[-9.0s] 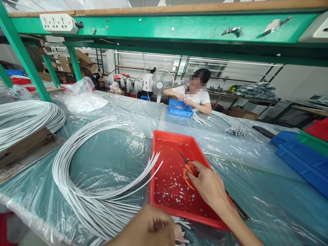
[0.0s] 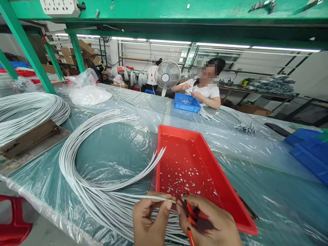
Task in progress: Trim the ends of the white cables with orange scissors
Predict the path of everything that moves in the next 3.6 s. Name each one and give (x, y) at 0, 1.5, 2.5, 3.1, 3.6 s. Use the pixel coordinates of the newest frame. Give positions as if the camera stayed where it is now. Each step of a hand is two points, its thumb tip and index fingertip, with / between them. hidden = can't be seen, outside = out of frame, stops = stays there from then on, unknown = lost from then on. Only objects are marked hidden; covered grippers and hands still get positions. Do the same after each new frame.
orange-handled scissors: (190, 219) (208, 219) (185, 209) (205, 219) (195, 220)
white cable: hidden (145, 191) (135, 202) (141, 184) (141, 198)
left hand: (170, 201)/(172, 199) (175, 197)/(180, 196) (169, 203)/(179, 199) (173, 193)/(176, 202) (176, 204)/(174, 204)
right hand: (187, 213)/(181, 208) (196, 208)/(194, 208) (194, 211)/(193, 215) (203, 215)/(192, 207) (192, 217)/(190, 221)

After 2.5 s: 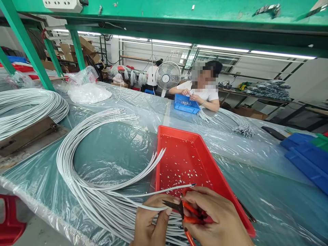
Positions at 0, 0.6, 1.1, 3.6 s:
orange-handled scissors: (186, 212) (207, 223) (196, 223) (202, 228)
white cable: (136, 204) (142, 185) (142, 200) (146, 186)
left hand: (170, 206)/(180, 202) (175, 195)/(177, 205) (177, 206)/(175, 207) (182, 192)/(179, 205)
right hand: (195, 213)/(194, 218) (204, 219)/(194, 210) (193, 220)/(191, 224) (204, 225)/(190, 217)

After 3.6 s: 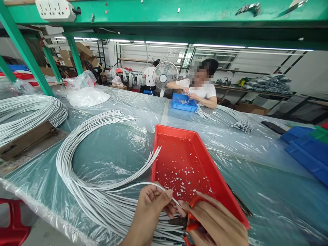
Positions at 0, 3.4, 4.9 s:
orange-handled scissors: (191, 220) (188, 211) (189, 205)
left hand: (172, 187)/(170, 199) (162, 189)/(167, 193) (162, 182)/(168, 189)
right hand: (193, 217)/(180, 210) (171, 206)/(174, 211) (177, 201)/(174, 192)

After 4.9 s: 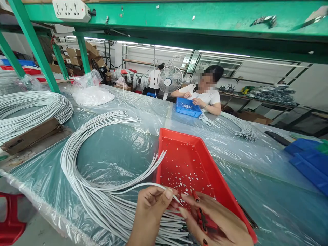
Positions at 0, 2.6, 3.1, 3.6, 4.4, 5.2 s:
orange-handled scissors: (200, 213) hidden hidden (195, 222) (188, 218) (202, 220)
white cable: (141, 184) (183, 215) stops
white cable: hidden (144, 177) (143, 178) (143, 180) (137, 193) (138, 191)
left hand: (173, 188)/(178, 195) (167, 190)/(170, 205) (166, 190)/(170, 205) (168, 193)/(175, 206) (168, 203)/(176, 203) (167, 201)/(174, 199)

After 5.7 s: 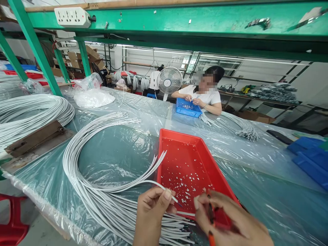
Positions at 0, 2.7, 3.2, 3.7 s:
orange-handled scissors: (211, 220) (183, 224) (181, 223) (202, 221)
white cable: (143, 181) hidden (183, 199) (183, 199)
white cable: hidden (142, 203) (142, 199) (146, 181)
left hand: (172, 189)/(176, 196) (174, 210)/(180, 209) (174, 205)/(179, 204) (172, 195)/(177, 193)
right hand: (200, 197)/(199, 194) (188, 217)/(181, 215) (186, 216)/(181, 216) (182, 209)/(182, 208)

